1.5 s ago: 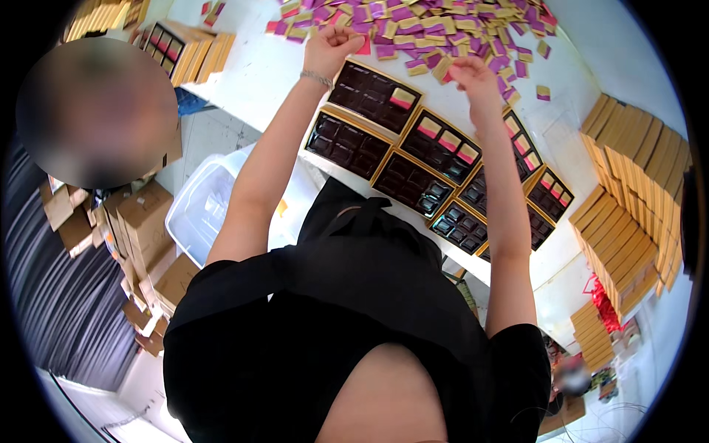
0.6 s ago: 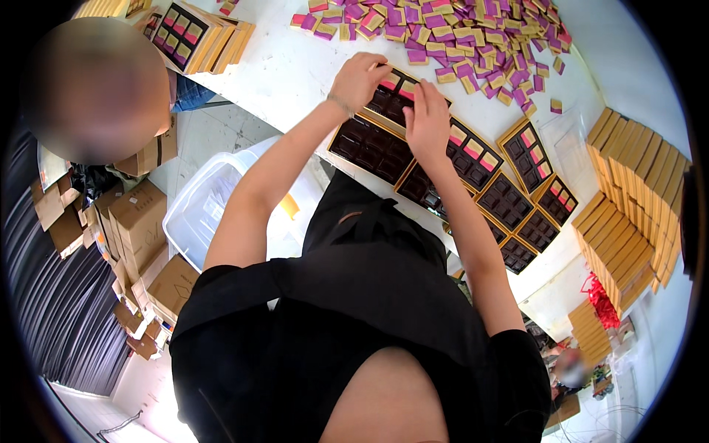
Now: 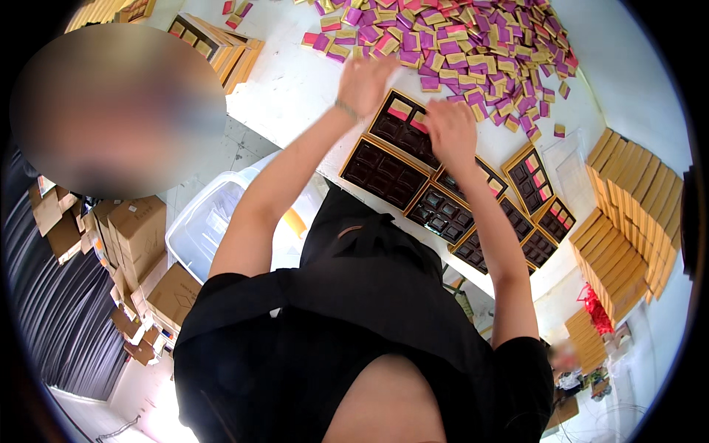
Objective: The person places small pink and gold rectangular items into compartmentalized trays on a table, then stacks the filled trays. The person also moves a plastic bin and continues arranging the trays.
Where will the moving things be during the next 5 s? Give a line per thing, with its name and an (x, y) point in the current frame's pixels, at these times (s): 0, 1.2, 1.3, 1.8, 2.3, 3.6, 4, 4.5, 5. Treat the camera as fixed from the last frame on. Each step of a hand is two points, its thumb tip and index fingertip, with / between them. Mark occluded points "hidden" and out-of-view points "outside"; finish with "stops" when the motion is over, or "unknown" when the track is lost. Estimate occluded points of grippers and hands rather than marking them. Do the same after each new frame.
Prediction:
pink and gold packet: hidden hidden hidden hidden hidden hidden hidden (391, 28) (462, 98)
left hand: (390, 79)/(399, 63) (366, 151)/(365, 139) (367, 149)/(364, 132) (373, 130)/(367, 110) (378, 44)/(383, 30) (393, 206)/(411, 174) (396, 198)/(414, 163) (332, 59)/(326, 30) (337, 28)/(333, 20)
right hand: (432, 116)/(433, 99) (384, 184)/(393, 172) (384, 186)/(393, 168) (375, 197)/(392, 168) (425, 7)/outside (408, 215)/(434, 195) (425, 196)/(446, 177) (397, 36)/(396, 21) (472, 104)/(469, 86)

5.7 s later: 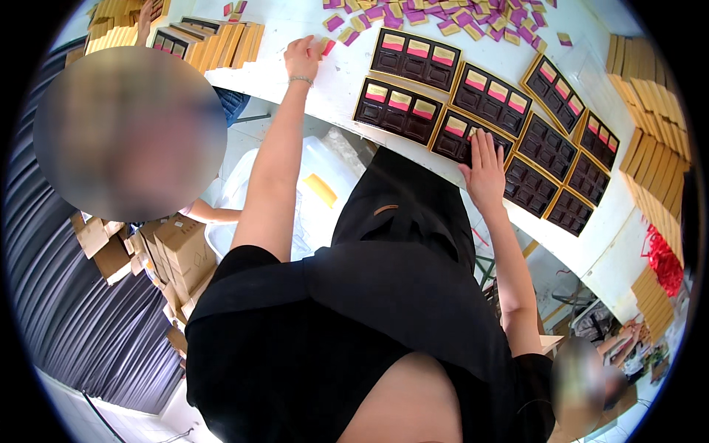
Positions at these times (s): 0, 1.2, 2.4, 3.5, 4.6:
pink and gold packet: (326, 47) (500, 145) stops
pink and gold packet: hidden hidden hidden outside (533, 128)
left hand: (322, 47)/(311, 37) (455, 129)/(462, 122) (483, 142)/(499, 110) outside (536, 171)/(552, 146)
right hand: (465, 161)/(474, 136) (502, 155)/(505, 142) (544, 100)/(547, 87) outside (542, 161)/(562, 149)

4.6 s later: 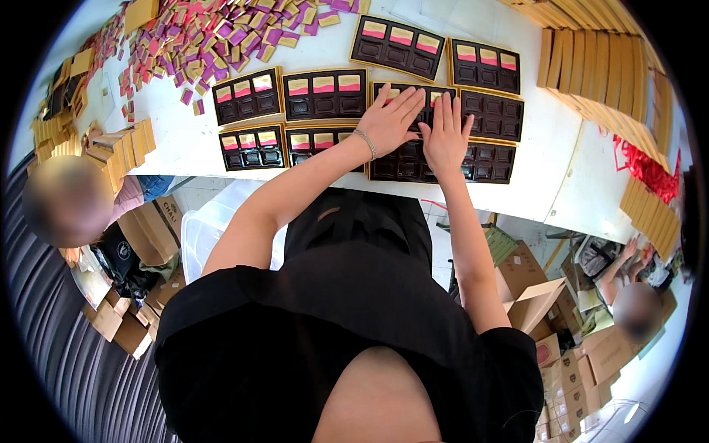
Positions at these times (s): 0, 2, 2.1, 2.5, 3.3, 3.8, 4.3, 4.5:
pink and gold packet: hidden hidden hidden hidden hidden (460, 144) (477, 106) (473, 105)
left hand: (417, 136)/(424, 101) (384, 140)/(383, 140) (377, 138)/(376, 138) (383, 144)/(375, 132) (395, 151)/(394, 134) (424, 173)/(436, 148) (414, 181)/(433, 148) (413, 183)/(432, 150)
right hand: (420, 122)/(440, 97) (422, 144)/(421, 143) (421, 141)/(422, 139) (432, 143)/(435, 132) (430, 162)/(432, 146) (464, 142)/(463, 131) (486, 108)/(475, 99) (478, 103)/(473, 86)

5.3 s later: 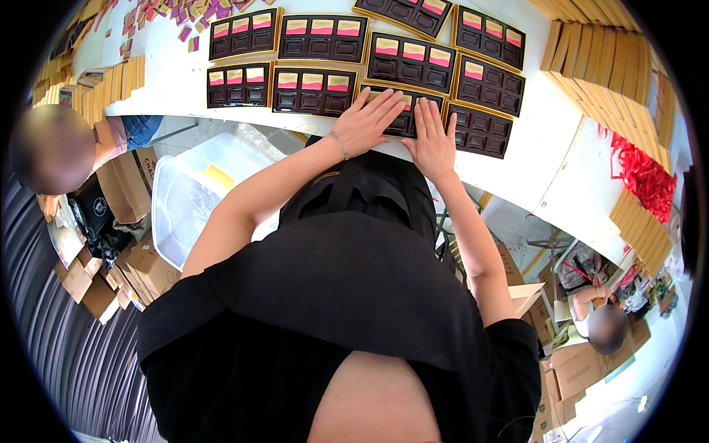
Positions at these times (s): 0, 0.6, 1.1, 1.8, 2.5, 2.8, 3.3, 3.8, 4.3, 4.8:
pink and gold packet: hidden hidden hidden outside (519, 78) (489, 79) (494, 77) stops
pink and gold packet: hidden hidden hidden hidden (419, 25) (467, 93) (491, 99) (502, 105) (508, 83) (513, 84)
pink and gold packet: hidden hidden hidden hidden (400, 35) (445, 105) (470, 108) (480, 117) (479, 96) (486, 91)
pink and gold packet: hidden hidden hidden hidden hidden hidden hidden hidden (487, 95) (483, 109)
left hand: (385, 142)/(402, 103) (394, 139)/(407, 105) (280, 20)/(274, 0) outside (401, 20)/(413, 10) (462, 82)/(461, 85) (486, 92)/(482, 95) (494, 102)/(495, 94) (481, 88)/(488, 88) (482, 88)/(477, 87)

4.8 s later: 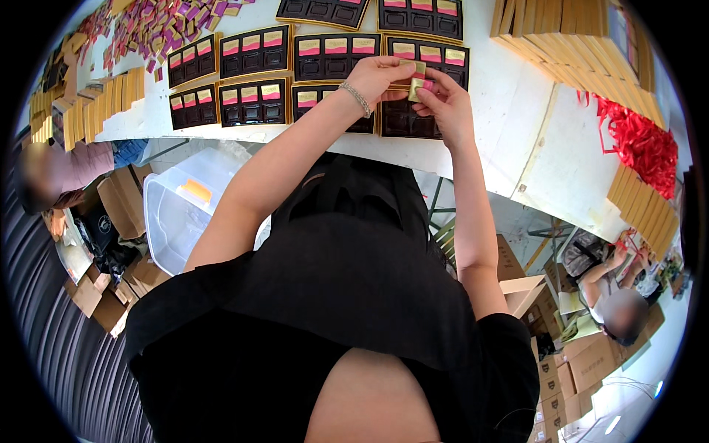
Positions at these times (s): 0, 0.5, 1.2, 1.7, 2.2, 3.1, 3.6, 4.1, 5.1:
pink and gold packet: (414, 69) (395, 102) hidden hidden hidden hidden (398, 101) stops
pink and gold packet: (420, 90) (425, 105) stops
pink and gold packet: hidden hidden (401, 101) (445, 106) stops
purple and gold packet: hidden hidden hidden hidden hidden outside (290, 7) (298, 7) (301, 10)
purple and gold packet: hidden hidden hidden hidden hidden outside (325, 10) (316, 8) (317, 10)
left hand: (411, 67)/(411, 68) (391, 101)/(387, 91) (396, 99)/(401, 90) (410, 145)/(424, 109) (408, 139)/(426, 108) outside (285, 10)/outside (294, 28)/(301, 8) (300, 8)/(308, 3)
right hand: (421, 89)/(421, 79) (430, 107)/(436, 103) (410, 122)/(420, 105) (441, 123)/(445, 119) (423, 133)/(445, 106) outside (327, 5)/outside (328, 33)/(324, 13) outside

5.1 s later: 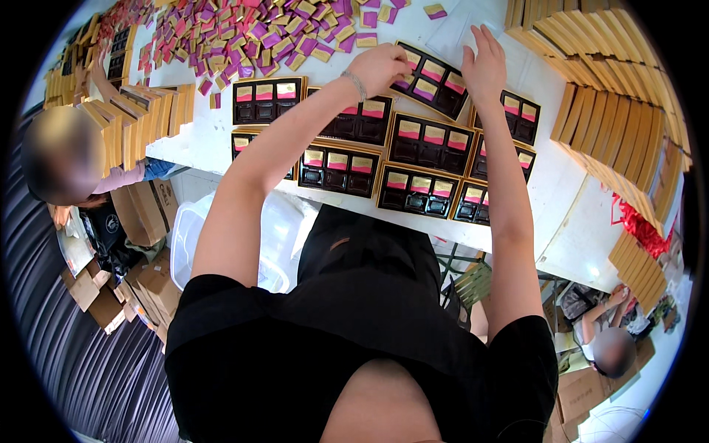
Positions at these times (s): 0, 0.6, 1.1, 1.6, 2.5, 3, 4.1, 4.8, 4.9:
purple and gold packet: (434, 11) (441, 8) (447, 104) hidden hidden hidden (446, 104) stops
purple and gold packet: hidden (392, 15) (425, 57) (366, 136) (371, 134) stops
purple and gold packet: hidden hidden hidden hidden (407, 11) (408, 93) (353, 125) (359, 133) (359, 133)
purple and gold packet: hidden hidden hidden hidden (380, 7) (371, 29) (330, 123) (334, 130) (334, 130)
left hand: (399, 75)/(408, 72) (396, 34)/(394, 19) (423, 56)/(430, 37) (363, 141)/(376, 120) (382, 30)/(377, 17) (366, 35)/(367, 28) (339, 151)/(335, 120) (356, 49)/(358, 30) (344, 47)/(343, 28)
right hand: (467, 44)/(472, 27) (438, 18)/(448, 7) (436, 118)/(451, 105) (419, 105)/(433, 86) (406, 7)/outside (409, 80)/(411, 68) (339, 156)/(346, 126) (376, 46)/(374, 28) (375, 50)/(373, 32)

